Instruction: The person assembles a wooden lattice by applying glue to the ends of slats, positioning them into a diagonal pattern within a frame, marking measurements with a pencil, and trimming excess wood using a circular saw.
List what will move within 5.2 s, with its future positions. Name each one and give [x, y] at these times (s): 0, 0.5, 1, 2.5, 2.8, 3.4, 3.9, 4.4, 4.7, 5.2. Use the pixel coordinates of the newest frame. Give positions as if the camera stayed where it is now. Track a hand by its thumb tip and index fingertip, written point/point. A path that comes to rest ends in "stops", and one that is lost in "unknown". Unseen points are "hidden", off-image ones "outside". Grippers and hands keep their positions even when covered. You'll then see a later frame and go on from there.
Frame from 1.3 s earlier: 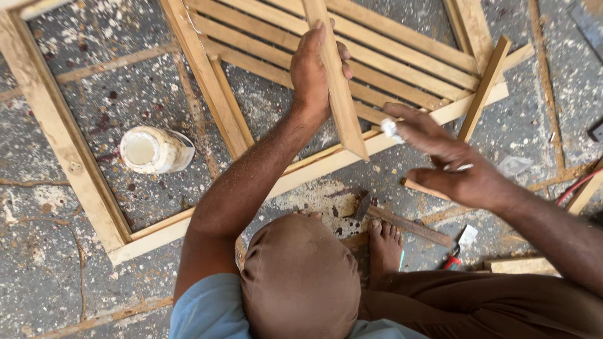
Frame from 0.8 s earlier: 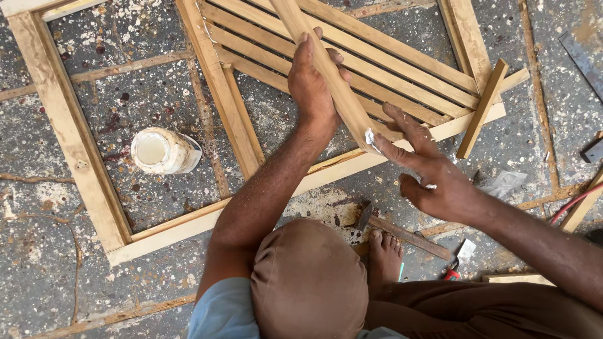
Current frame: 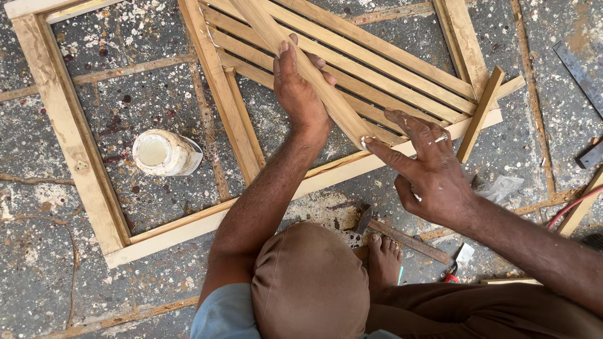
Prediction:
wooden slat with angled ends: [298, 62] [289, 60] [279, 59] [270, 61] [262, 64] [294, 77] [286, 76] [285, 75] [297, 79] [305, 85]
left hand: [284, 48]/[300, 37] [276, 47]/[292, 35] [264, 48]/[278, 35] [257, 53]/[266, 39] [254, 60]/[265, 49] [281, 51]/[291, 61] [273, 52]/[289, 63] [277, 52]/[288, 59] [286, 55]/[294, 64] [294, 58]/[305, 67]
right hand: [408, 173]/[369, 144] [415, 151]/[384, 136] [416, 156]/[381, 141] [406, 157]/[379, 134] [408, 154]/[381, 139] [382, 175]/[364, 144] [404, 157]/[370, 141] [408, 145]/[366, 160] [403, 140]/[359, 148] [403, 139]/[362, 151]

